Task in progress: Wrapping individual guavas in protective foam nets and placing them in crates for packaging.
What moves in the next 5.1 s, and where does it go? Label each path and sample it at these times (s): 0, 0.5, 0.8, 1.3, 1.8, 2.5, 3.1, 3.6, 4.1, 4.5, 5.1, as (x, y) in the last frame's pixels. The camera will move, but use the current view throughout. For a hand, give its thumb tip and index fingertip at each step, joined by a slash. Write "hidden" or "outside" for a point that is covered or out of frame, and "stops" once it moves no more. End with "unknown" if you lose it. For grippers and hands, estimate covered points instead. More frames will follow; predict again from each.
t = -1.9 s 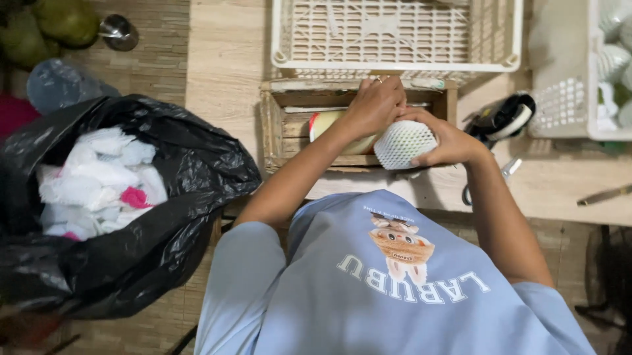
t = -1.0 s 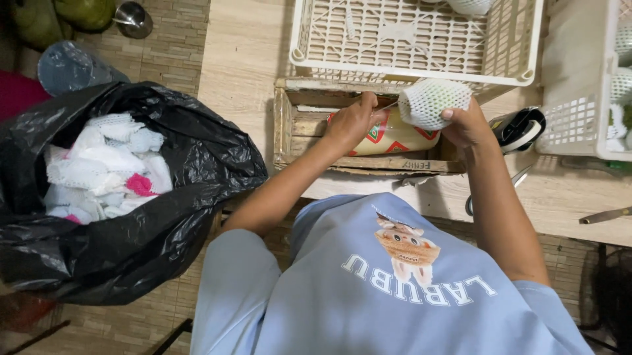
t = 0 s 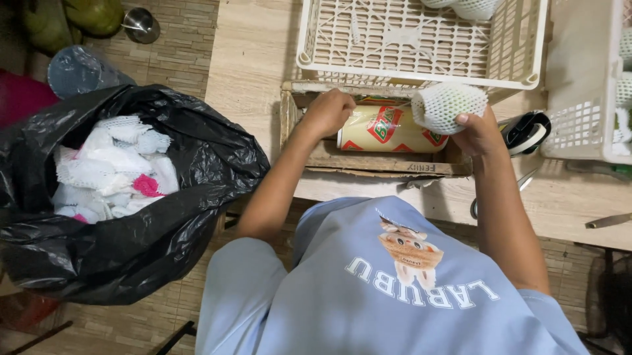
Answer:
guava in white foam net: (449, 107) (456, 108) (460, 111) (460, 115) (402, 134) (406, 127) (406, 124) (408, 119) (411, 121) (410, 121) (403, 138)
yellow and red cling film roll: (392, 129) (391, 126) (392, 98) stops
left hand: (352, 114)/(355, 110) (353, 88)/(354, 88) (409, 116)/(417, 87) (423, 92)/(429, 94) (454, 68)/(438, 79) (427, 166)/(414, 160) (383, 130)/(376, 123) (414, 119)/(396, 110) (416, 140)/(398, 107) (403, 152)/(379, 108) (407, 144)/(405, 125)
right hand: (456, 115)/(448, 88) (463, 116)/(457, 88) (467, 122)/(463, 84) (459, 127)/(470, 91) (414, 123)/(402, 127) (460, 109)/(403, 119) (419, 114)/(410, 119) (446, 130)/(446, 118) (450, 124)/(411, 134) (425, 121)/(413, 109) (488, 178)/(487, 179)

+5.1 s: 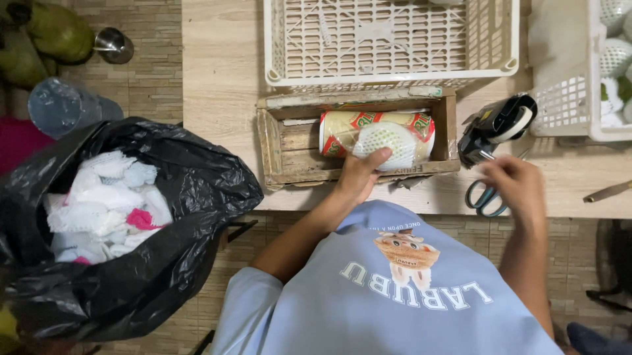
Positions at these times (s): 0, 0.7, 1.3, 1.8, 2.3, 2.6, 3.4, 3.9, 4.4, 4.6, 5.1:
guava in white foam net: (385, 146) (386, 141) (382, 138) (384, 140) (382, 141) (376, 139) (366, 134) (342, 119) (391, 140) (391, 138) (390, 157)
blue-handled scissors: (489, 194) (513, 194) (489, 149) (449, 126) (406, 115) (383, 105) (311, 150) (534, 197) (511, 181) (508, 183) (505, 190)
left hand: (389, 154)/(386, 131) (386, 148)/(384, 127) (381, 143)/(381, 126) (383, 146)/(383, 128) (386, 137)/(381, 125) (375, 139)/(371, 126) (352, 128)/(362, 113) (327, 119)/(338, 104) (385, 141)/(385, 122) (393, 149)/(385, 124) (365, 135)/(371, 126)
right hand: (479, 171)/(478, 171) (505, 202)/(510, 218) (500, 176)/(506, 140) (465, 139)/(458, 110) (410, 132)/(403, 114) (391, 128)/(391, 116) (389, 143)/(382, 114) (508, 206)/(522, 214) (493, 186)/(504, 199) (484, 184)/(491, 188) (412, 152)/(398, 135)

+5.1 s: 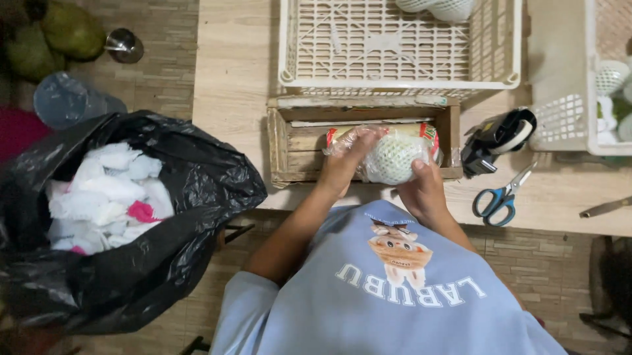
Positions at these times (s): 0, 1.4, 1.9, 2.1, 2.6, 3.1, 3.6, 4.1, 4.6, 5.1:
guava in white foam net: (397, 158) (387, 169) (382, 179) (381, 179) (381, 189) (383, 190) (388, 169) (390, 135) (398, 192) (400, 199)
left hand: (375, 135)/(381, 128) (379, 144)/(380, 141) (379, 169)/(379, 164) (377, 153)/(379, 149) (370, 174)/(388, 167) (384, 159)/(392, 155) (371, 125)/(376, 118) (382, 132)/(387, 126) (393, 181)/(409, 178) (373, 205)/(405, 184)
right hand: (419, 154)/(406, 138) (375, 193)/(393, 144) (376, 202)/(383, 155) (377, 204)/(385, 158) (376, 214)/(376, 163) (439, 187)/(382, 144) (420, 186)/(414, 134) (429, 135)/(440, 114) (417, 119)/(376, 131) (430, 182)/(383, 151)

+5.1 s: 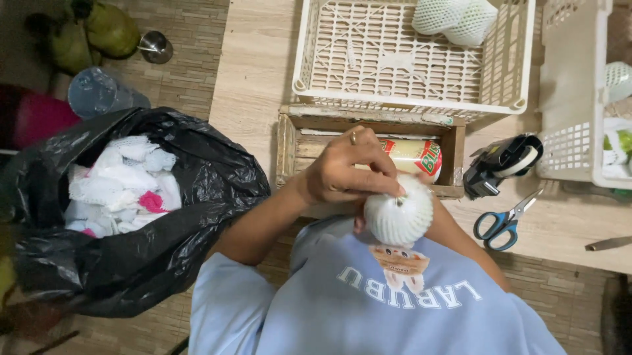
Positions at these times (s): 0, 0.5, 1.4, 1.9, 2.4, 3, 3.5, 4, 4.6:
guava in white foam net: (398, 210) (396, 181) (490, 142) (555, 131) (551, 132) (551, 139) (510, 127) (487, 127) (480, 132)
left hand: (367, 209)/(401, 193) (375, 176)/(382, 178) (480, 156)/(485, 146) (556, 148)/(543, 135) (554, 147)/(538, 135) (539, 162)/(536, 107) (497, 150)/(494, 98) (489, 145)/(468, 93) (474, 160)/(457, 100)
right hand: (430, 197)/(387, 164) (414, 202)/(402, 150) (543, 179)/(537, 174) (510, 182)/(502, 182) (484, 197)/(471, 202) (530, 191)/(519, 202) (507, 154)/(502, 173) (494, 159)/(484, 172) (483, 166)/(503, 176)

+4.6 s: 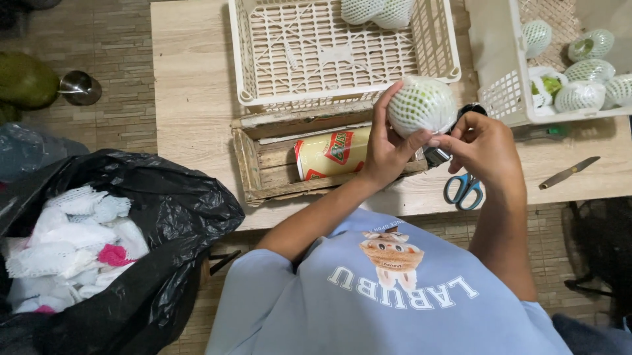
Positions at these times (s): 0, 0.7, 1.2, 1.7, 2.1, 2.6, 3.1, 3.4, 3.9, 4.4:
guava in white foam net: (422, 108) (410, 144) (390, 144) (390, 145) (392, 157) (394, 149) (385, 152) (393, 147) (386, 156) (384, 163)
left hand: (423, 135)/(395, 84) (400, 159)/(392, 131) (366, 140)/(364, 135) (367, 157)/(371, 151) (374, 149)/(366, 151) (358, 145)/(357, 128) (366, 149)/(369, 145) (370, 173)/(369, 164) (366, 175)/(358, 163) (350, 170)/(344, 170)
right hand: (433, 139)/(452, 144) (423, 173)/(417, 100) (397, 168)/(399, 106) (390, 162)/(406, 108) (369, 187)/(418, 115) (375, 177)/(427, 105) (385, 175)/(408, 109) (391, 173)/(413, 109) (381, 186)/(407, 121) (361, 186)/(416, 127)

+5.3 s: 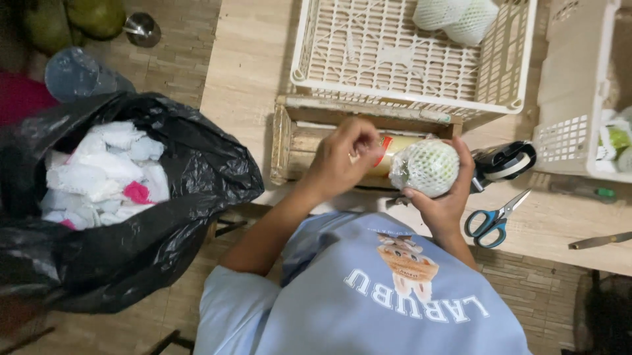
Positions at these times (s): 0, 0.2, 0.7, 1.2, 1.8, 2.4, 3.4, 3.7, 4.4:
guava in white foam net: (428, 168) (430, 168) (430, 167) (435, 164) (428, 173) (418, 160) (423, 155) (415, 175) (427, 171)
left hand: (384, 149)/(375, 137) (399, 175)/(380, 155) (389, 154)/(390, 156) (403, 166)/(431, 163) (404, 155)/(428, 144) (406, 149)/(423, 145) (396, 133)/(409, 132) (405, 141)/(412, 136) (399, 166)/(411, 161)
right hand: (402, 189)/(464, 139) (403, 190)/(464, 139) (401, 184)/(468, 140) (415, 186)/(468, 137) (411, 193)/(450, 143) (459, 170)/(410, 145) (411, 191)/(441, 140) (452, 156)/(395, 145) (434, 177)/(421, 133)

